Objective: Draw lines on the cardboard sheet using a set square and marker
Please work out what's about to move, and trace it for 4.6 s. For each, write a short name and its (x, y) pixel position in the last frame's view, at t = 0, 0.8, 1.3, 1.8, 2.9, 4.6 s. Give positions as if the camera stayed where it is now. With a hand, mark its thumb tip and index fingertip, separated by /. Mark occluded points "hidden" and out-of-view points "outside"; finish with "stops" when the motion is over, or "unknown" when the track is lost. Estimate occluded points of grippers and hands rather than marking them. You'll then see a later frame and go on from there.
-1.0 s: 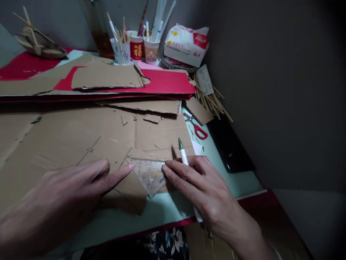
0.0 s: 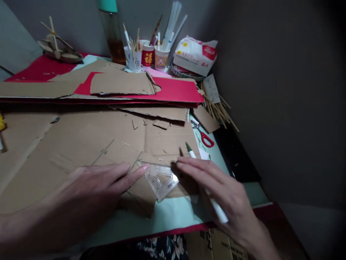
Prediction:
white marker with green tip: (208, 189) (164, 143) (164, 144) (171, 146) (202, 157) (184, 185)
clear plastic set square: (160, 179) (159, 180) (158, 180) (156, 181) (158, 178) (148, 179)
left hand: (110, 185)/(144, 169) (111, 191)/(146, 171) (110, 189)/(145, 170) (111, 190)/(142, 169) (115, 179)/(146, 168) unknown
right hand: (197, 184)/(178, 168) (146, 144)/(155, 148) (144, 147)/(153, 151) (150, 151)/(159, 157) (180, 160)/(187, 165) (176, 208)/(161, 197)

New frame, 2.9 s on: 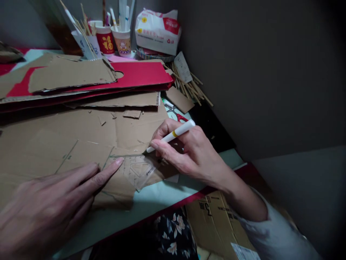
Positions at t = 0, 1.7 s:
white marker with green tip: (170, 137) (160, 169)
clear plastic set square: (137, 170) (121, 173)
right hand: (146, 145)/(157, 149) (154, 193)/(136, 186)

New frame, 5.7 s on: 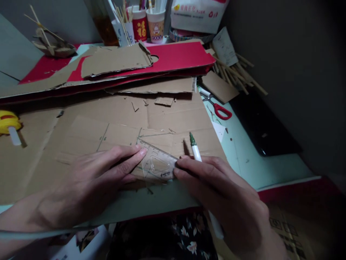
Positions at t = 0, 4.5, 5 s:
white marker with green tip: (198, 160) (166, 133) (186, 142)
right hand: (185, 177)/(174, 167) (136, 137)/(152, 140) (153, 149)/(169, 150)

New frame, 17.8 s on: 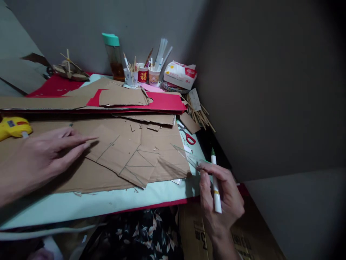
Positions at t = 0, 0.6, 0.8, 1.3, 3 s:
white marker with green tip: (216, 183) (205, 182) (203, 181) (202, 180) (212, 183)
clear plastic set square: (187, 159) (175, 162) (174, 161) (172, 163) (181, 167)
small cardboard piece with drawn lines: (119, 153) (123, 157) (124, 157) hidden (122, 160)
left hand: (88, 145)/(96, 138) (92, 140)/(85, 141) (94, 141)/(87, 141) unknown
right hand: (203, 174)/(203, 171) (194, 172)/(194, 170) (192, 172)/(191, 171) (191, 172)/(190, 171) (197, 176)/(201, 169)

